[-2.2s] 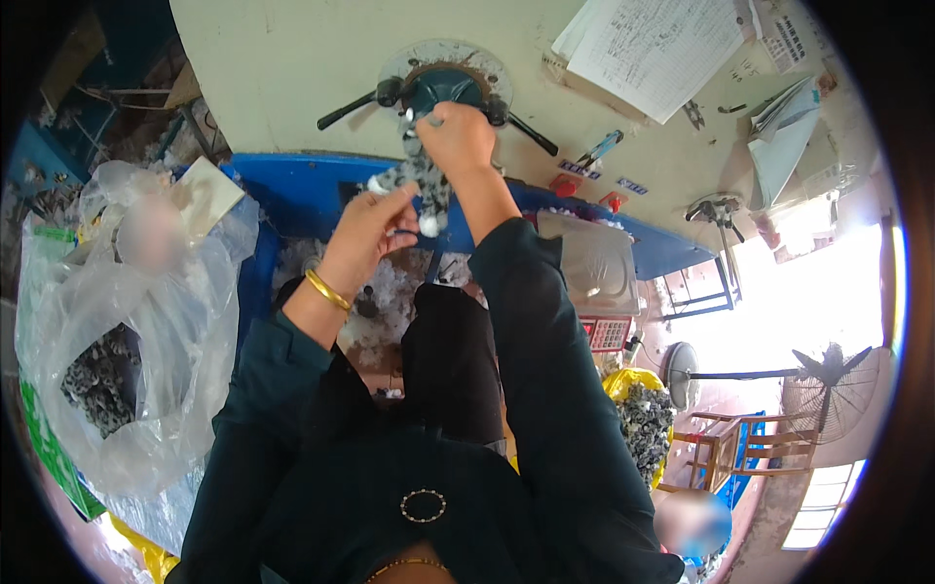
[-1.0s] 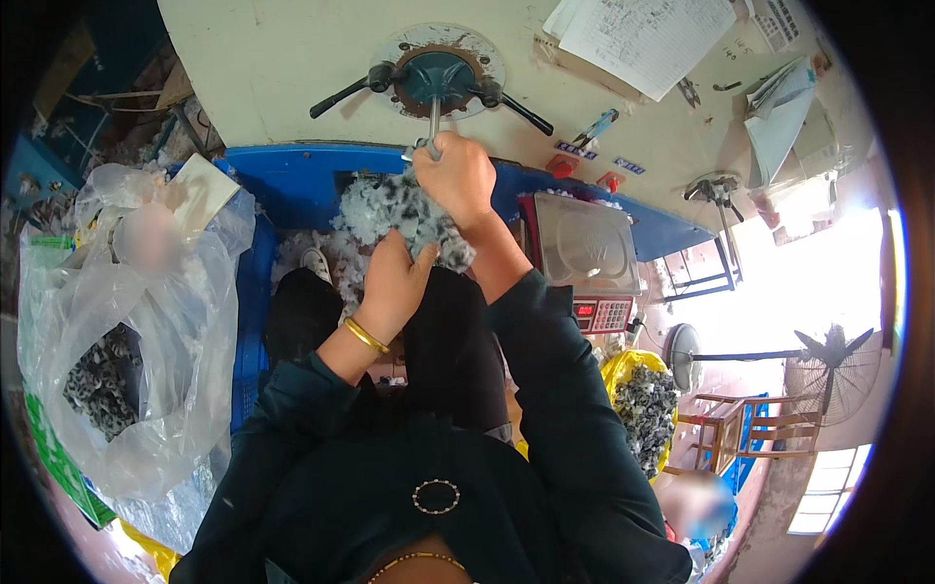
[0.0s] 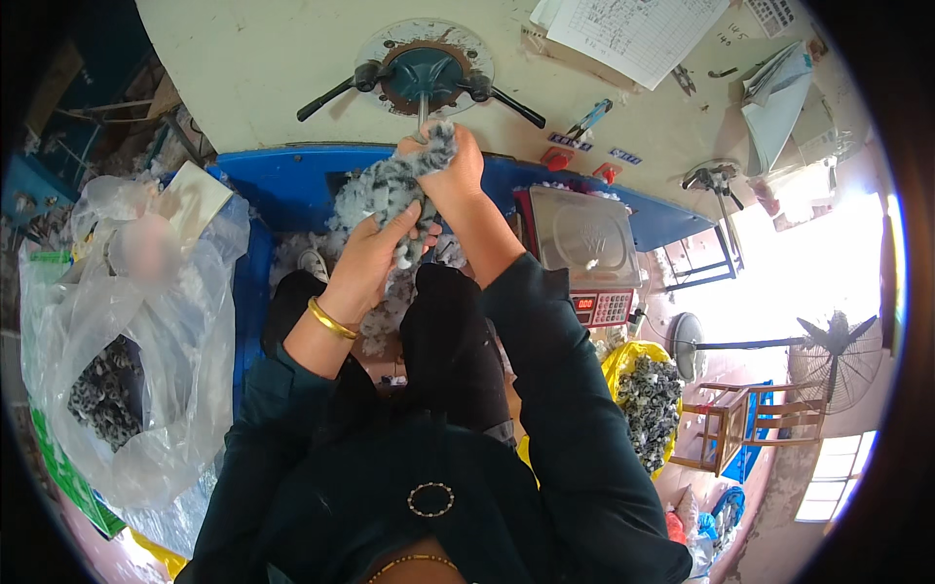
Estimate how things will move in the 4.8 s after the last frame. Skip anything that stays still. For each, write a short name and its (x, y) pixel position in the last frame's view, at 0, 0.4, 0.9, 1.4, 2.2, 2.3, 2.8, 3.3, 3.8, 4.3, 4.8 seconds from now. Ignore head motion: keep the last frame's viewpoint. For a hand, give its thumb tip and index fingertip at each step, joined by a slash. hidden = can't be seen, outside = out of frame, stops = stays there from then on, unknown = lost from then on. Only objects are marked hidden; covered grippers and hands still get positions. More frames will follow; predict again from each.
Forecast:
grey spotted plush cat doll: (394, 197) (406, 224) (427, 236) (443, 221) (402, 238) (401, 240) (384, 231) (406, 208) (426, 281) (589, 239) (598, 240)
left hand: (414, 212)/(421, 228) (400, 269)/(399, 260) (406, 203)/(409, 208) (425, 218)/(397, 194) (396, 217)/(384, 194) (402, 221)/(387, 193) (369, 223)/(359, 191) (395, 175)/(391, 184) (374, 278)/(376, 260) (374, 309)/(377, 303) (388, 318)/(391, 312)
right hand: (405, 154)/(420, 159) (413, 178)/(442, 185) (431, 193)/(456, 196) (451, 177)/(435, 178) (407, 228)/(428, 165) (411, 236)/(437, 164) (379, 239)/(425, 158) (414, 174)/(430, 145) (430, 289)/(461, 202) (587, 280)/(637, 262) (580, 240)/(608, 236)

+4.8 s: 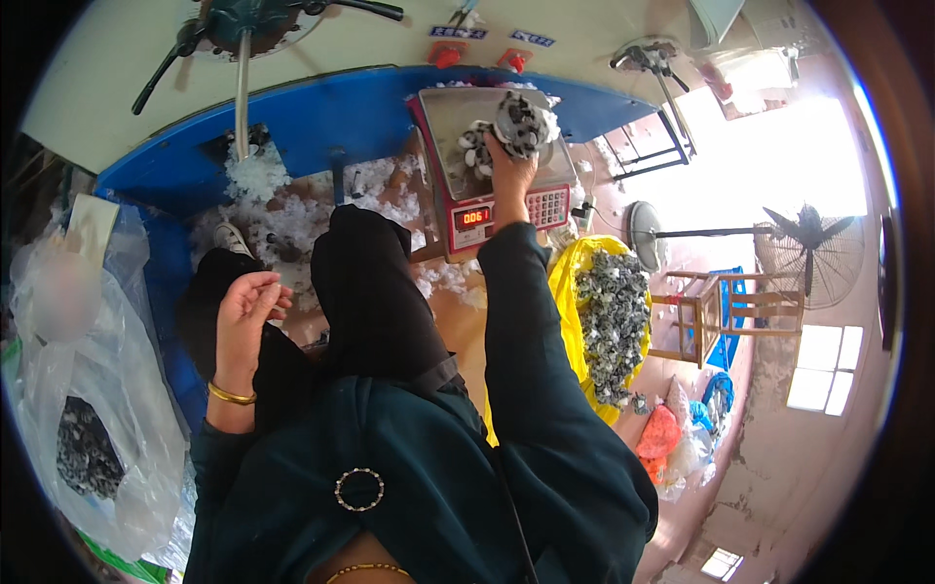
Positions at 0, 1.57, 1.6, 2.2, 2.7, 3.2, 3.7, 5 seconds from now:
grey spotted plush cat doll: hidden (95, 432) (92, 438) (191, 345) (257, 291) (255, 261) (241, 128) (247, 122)
left hand: (273, 287)/(276, 278) (116, 466)/(113, 464) (112, 471)/(107, 468) (167, 356)/(168, 325) (224, 237)/(250, 212) (231, 212)/(258, 203) (241, 149)/(260, 176) (264, 168)/(243, 151)
right hand: (486, 138)/(522, 127) (435, 189)/(432, 165) (418, 192)/(413, 166) (219, 342)/(204, 333) (263, 305)/(274, 291) (258, 263)/(285, 241) (233, 117)/(246, 97) (225, 84)/(242, 71)

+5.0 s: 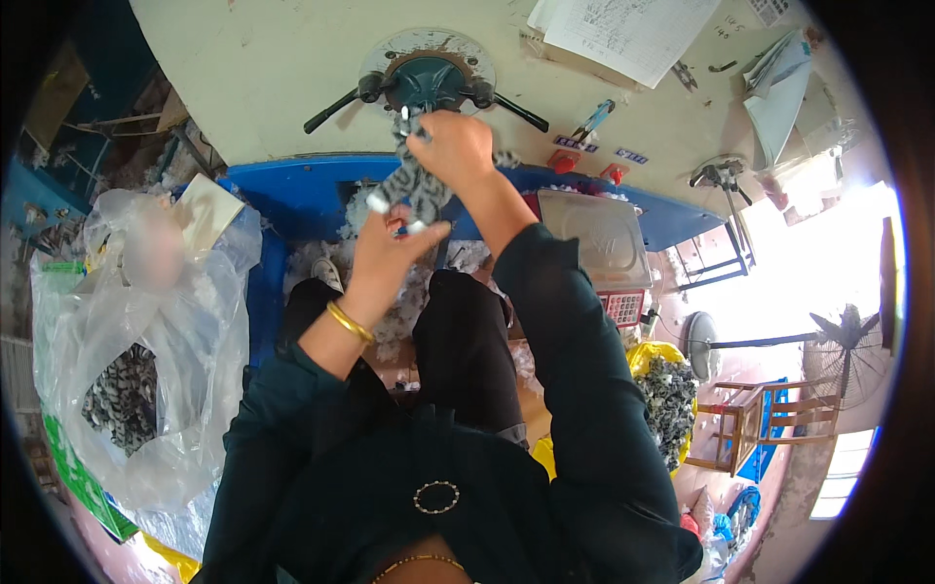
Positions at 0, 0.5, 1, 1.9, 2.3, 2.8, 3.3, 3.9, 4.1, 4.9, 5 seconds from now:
grey spotted plush cat doll: (416, 178) (421, 192) (418, 160) (417, 166) (405, 213) (418, 219) (439, 231) (461, 211) (460, 214) (436, 239) (406, 236)
left hand: (438, 223)/(415, 202) (395, 174)/(402, 212) (414, 153)/(437, 178) (425, 151)/(436, 170) (431, 220)/(430, 242) (396, 254)/(400, 249) (412, 206)/(414, 199) (453, 205)/(415, 201) (449, 196)/(415, 189) (421, 232)/(413, 213) (392, 224)/(389, 210)
right hand: (407, 139)/(420, 133) (414, 132)/(428, 144) (419, 97)/(430, 102) (413, 113)/(425, 114) (412, 154)/(427, 156) (418, 164)/(444, 177) (436, 184)/(461, 191) (458, 168)/(448, 170) (469, 156)/(445, 164) (431, 237)/(450, 168) (404, 232)/(446, 163)

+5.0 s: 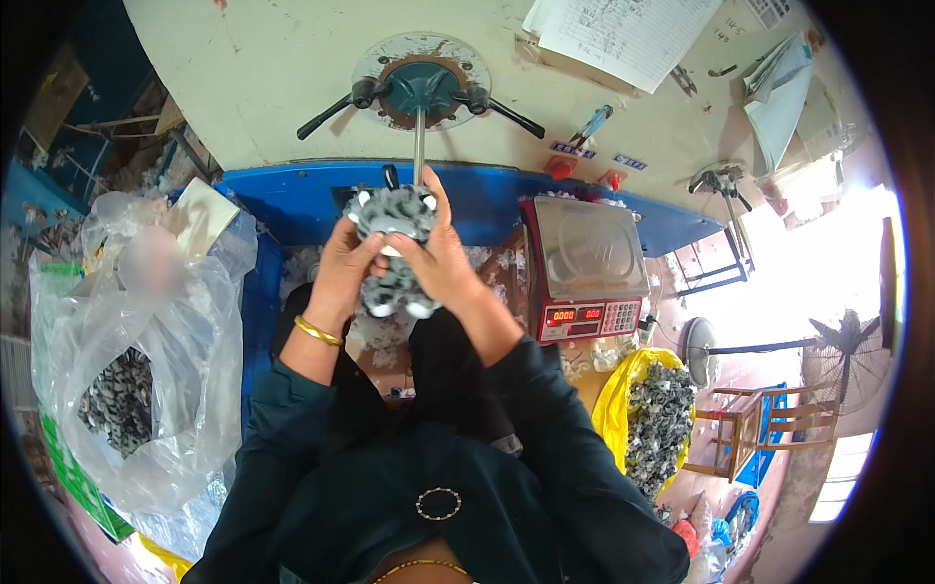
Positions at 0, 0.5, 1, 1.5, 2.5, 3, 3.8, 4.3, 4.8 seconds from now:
grey spotted plush cat doll: (394, 245) (407, 215) (401, 262) (602, 240) (455, 261) (415, 194) hidden hidden hidden
grey spotted plush cat doll: hidden hidden hidden hidden hidden hidden (139, 370) (173, 372) (361, 381)
left hand: (381, 234)/(377, 218) (406, 183)/(396, 182) (397, 256)/(379, 220) (399, 327)/(401, 303) (389, 329)/(383, 305) (380, 305)/(380, 286) (154, 373)/(146, 382) (171, 401)/(166, 391) (331, 363)/(339, 354)
right hand: (392, 241)/(434, 171) (412, 175)/(442, 149) (402, 255)/(434, 186) (589, 249)/(636, 226) (450, 276)/(454, 244) (411, 186)/(402, 181) (670, 350)/(695, 339) (374, 345)/(358, 324) (367, 374)/(360, 342)

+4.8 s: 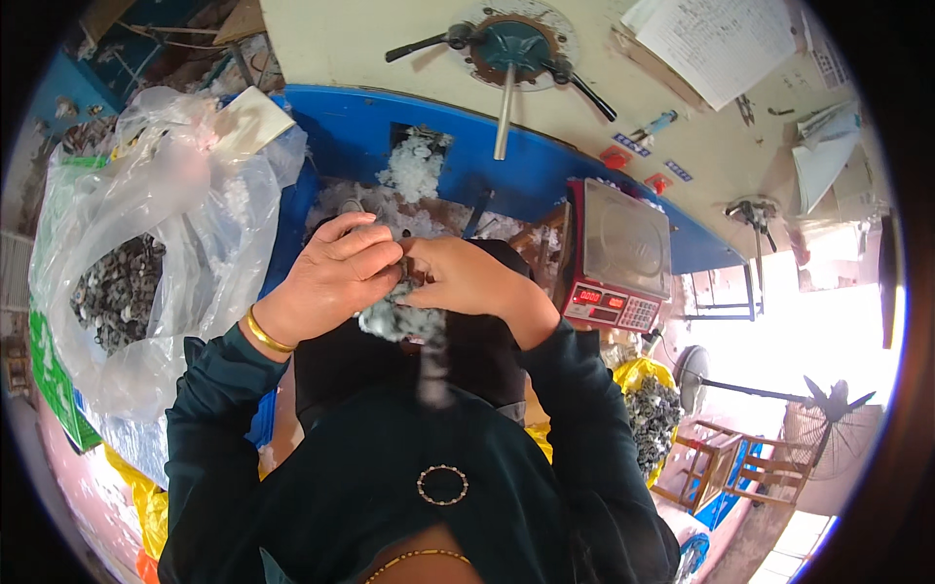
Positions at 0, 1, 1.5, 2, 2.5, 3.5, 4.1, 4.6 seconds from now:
grey spotted plush cat doll: (402, 304) (431, 242) (452, 243) (492, 144) (487, 154) (484, 160) (478, 156) (486, 108)
left hand: (378, 276)/(390, 268) (421, 206)/(450, 207) (458, 208)/(458, 178) (476, 129)/(468, 139) (490, 152)/(486, 176) (495, 166)/(490, 179) (465, 187)/(466, 182) (480, 117)/(476, 132)
right hand: (408, 298)/(407, 266) (443, 226)/(443, 217) (468, 251)/(482, 242) (487, 122)/(510, 126) (489, 128)/(510, 130) (488, 133)/(505, 135) (489, 118)/(507, 125) (505, 68)/(513, 85)

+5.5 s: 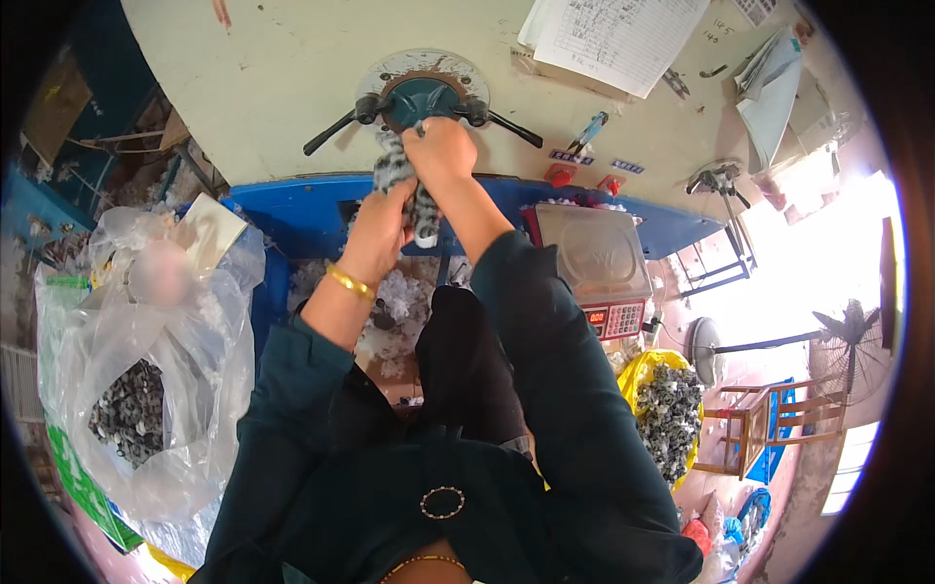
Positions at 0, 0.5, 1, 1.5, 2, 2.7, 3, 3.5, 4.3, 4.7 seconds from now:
grey spotted plush cat doll: (406, 182) (404, 231) (413, 241) (433, 251) (447, 257) (434, 250) (439, 256) (406, 258) (419, 207) (420, 282)
left hand: (408, 181)/(422, 187) (422, 248)/(435, 252) (429, 292)/(416, 294) (402, 216)/(412, 226) (437, 254)/(411, 220) (418, 226)/(406, 220) (430, 253)/(417, 226) (396, 258)/(392, 226) (415, 180)/(401, 195) (406, 276)/(394, 252)
right hand: (410, 133)/(423, 143) (408, 185)/(429, 198) (417, 212)/(433, 207) (428, 220)/(444, 224) (460, 227)/(452, 221) (432, 219)/(430, 195) (441, 263)/(446, 188) (411, 268)/(442, 191) (426, 184)/(445, 157) (425, 290)/(457, 206)

